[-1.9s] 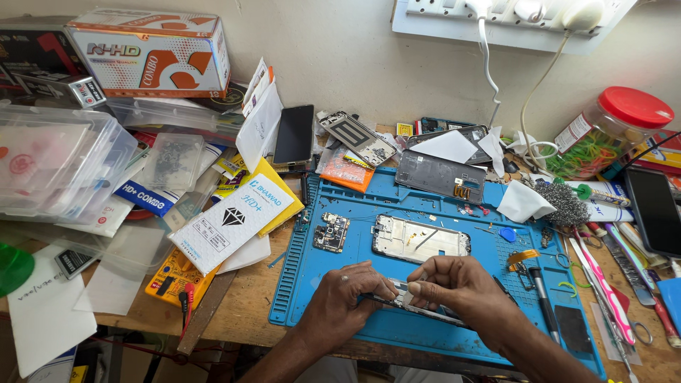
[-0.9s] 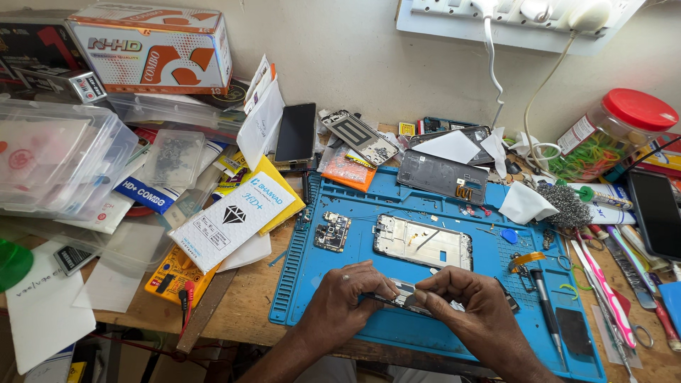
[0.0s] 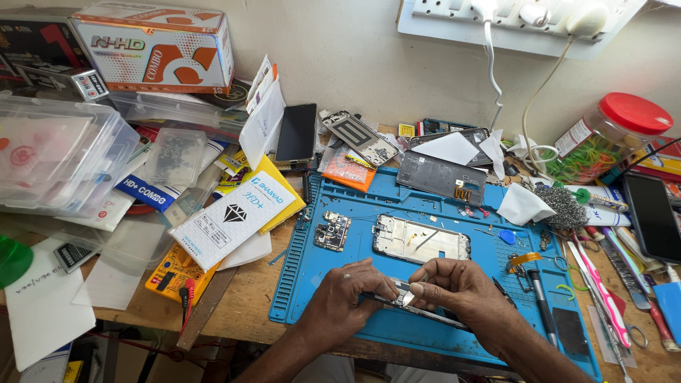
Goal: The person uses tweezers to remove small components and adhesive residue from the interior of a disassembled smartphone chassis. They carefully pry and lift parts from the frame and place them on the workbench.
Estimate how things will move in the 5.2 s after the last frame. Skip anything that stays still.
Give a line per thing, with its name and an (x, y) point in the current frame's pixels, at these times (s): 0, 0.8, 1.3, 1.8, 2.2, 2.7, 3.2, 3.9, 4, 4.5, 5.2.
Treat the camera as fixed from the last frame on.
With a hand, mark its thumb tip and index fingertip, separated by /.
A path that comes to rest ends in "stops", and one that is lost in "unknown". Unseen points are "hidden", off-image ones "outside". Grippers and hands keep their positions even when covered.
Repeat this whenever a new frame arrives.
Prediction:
grey phone chassis with black panel: (413, 303) (412, 303) (423, 302) (432, 305) (425, 310) (399, 309) (406, 312) (406, 309) (407, 310) (416, 307) (394, 287)
left hand: (384, 304)/(389, 301) (391, 308)/(392, 296) (411, 310)/(407, 305) (407, 311)/(410, 312) (416, 307)/(407, 300) (449, 245)/(449, 248) (423, 243)/(430, 235) (357, 329)/(364, 255) (359, 328)/(373, 259) (376, 299)/(381, 271) (375, 327)/(371, 283)
right hand: (416, 287)/(413, 289) (433, 328)/(434, 308) (436, 326)/(437, 310) (441, 328)/(443, 314) (428, 338)/(433, 326) (412, 345)/(416, 336) (426, 350)/(430, 338) (463, 323)/(464, 314) (458, 323)/(461, 315) (475, 332)/(478, 325) (464, 300)/(466, 282)

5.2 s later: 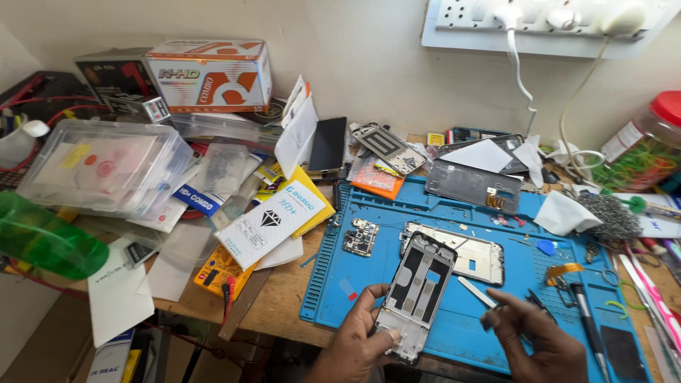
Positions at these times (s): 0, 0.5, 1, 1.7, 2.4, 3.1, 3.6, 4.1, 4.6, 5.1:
grey phone chassis with black panel: (417, 295) (405, 290) (400, 287) (397, 287) (404, 291) (406, 292) (396, 298) (396, 302) (397, 303) (406, 301)
long metal tweezers: (485, 299) (482, 292) (588, 317) (577, 343) (517, 321) (548, 321) stops
small scalpel blade: hidden (484, 307) (484, 307) (484, 307) (484, 307) (476, 302) (486, 325) (481, 334) (471, 334) (489, 324)
left hand: (397, 332)/(395, 290) (347, 278)/(404, 261) (353, 272)/(400, 253) (357, 273)/(397, 255) (378, 281)/(383, 254) (368, 281)/(395, 257) (328, 285)/(391, 250) (367, 283)/(385, 262) (383, 290)/(385, 263) (377, 281)/(382, 263)
right hand: (492, 312)/(495, 294) (516, 329)/(495, 299) (580, 329)/(581, 301) (562, 329)/(566, 314) (515, 327)/(517, 310) (501, 322)/(479, 298) (492, 342)/(486, 307) (486, 348)/(500, 310) (475, 353)/(480, 325) (449, 351)/(457, 310)

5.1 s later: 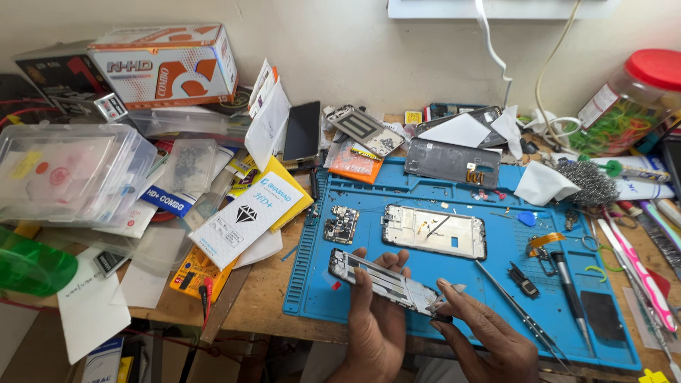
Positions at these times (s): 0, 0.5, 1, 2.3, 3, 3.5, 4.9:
grey phone chassis with black panel: (389, 286) (417, 333) (409, 317) (416, 310) (410, 299) (406, 295) (406, 292)
long metal tweezers: (520, 311) (520, 311) (520, 311) (531, 282) (617, 289) (539, 322) (472, 325)
small scalpel blade: (471, 301) (490, 286) hidden hidden (471, 293) stops
left hand: (358, 270)/(364, 250) (370, 316)/(402, 273) (419, 299)/(412, 271) (420, 292)/(405, 263) (412, 275)/(399, 248) (408, 272)/(396, 248) (406, 270)/(392, 245)
right hand: (437, 331)/(442, 290) (484, 321)/(481, 289) (492, 332)/(493, 318) (479, 304)/(477, 272) (586, 295)/(592, 281) (497, 309)/(517, 294) (443, 318)/(450, 303)

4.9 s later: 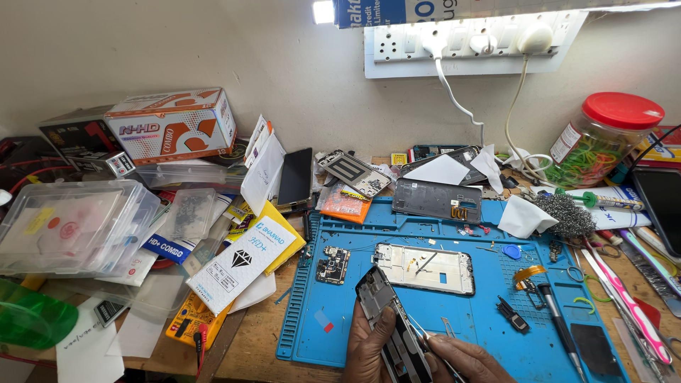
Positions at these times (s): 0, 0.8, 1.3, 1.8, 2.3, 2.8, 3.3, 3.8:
grey phone chassis with black panel: (392, 330) (391, 328) (389, 328) (392, 329) (391, 328) (390, 324) (405, 238) (392, 239)
long metal tweezers: (443, 359) (439, 364) (438, 366) (459, 365) (450, 365) (445, 361) (473, 254) (473, 264)
left hand: (389, 308)/(377, 283) (388, 306)/(375, 287) (386, 302)/(368, 288) (386, 303)/(367, 286) (387, 305)/(368, 288) (387, 298)/(369, 284) (399, 213)/(389, 203) (394, 220)/(382, 210)
right hand: (431, 356)/(435, 339) (423, 353)/(426, 338) (421, 349)/(424, 331) (437, 346)/(434, 330) (431, 349)/(430, 329) (427, 343)/(429, 326) (444, 242)/(444, 225) (436, 243)/(438, 226)

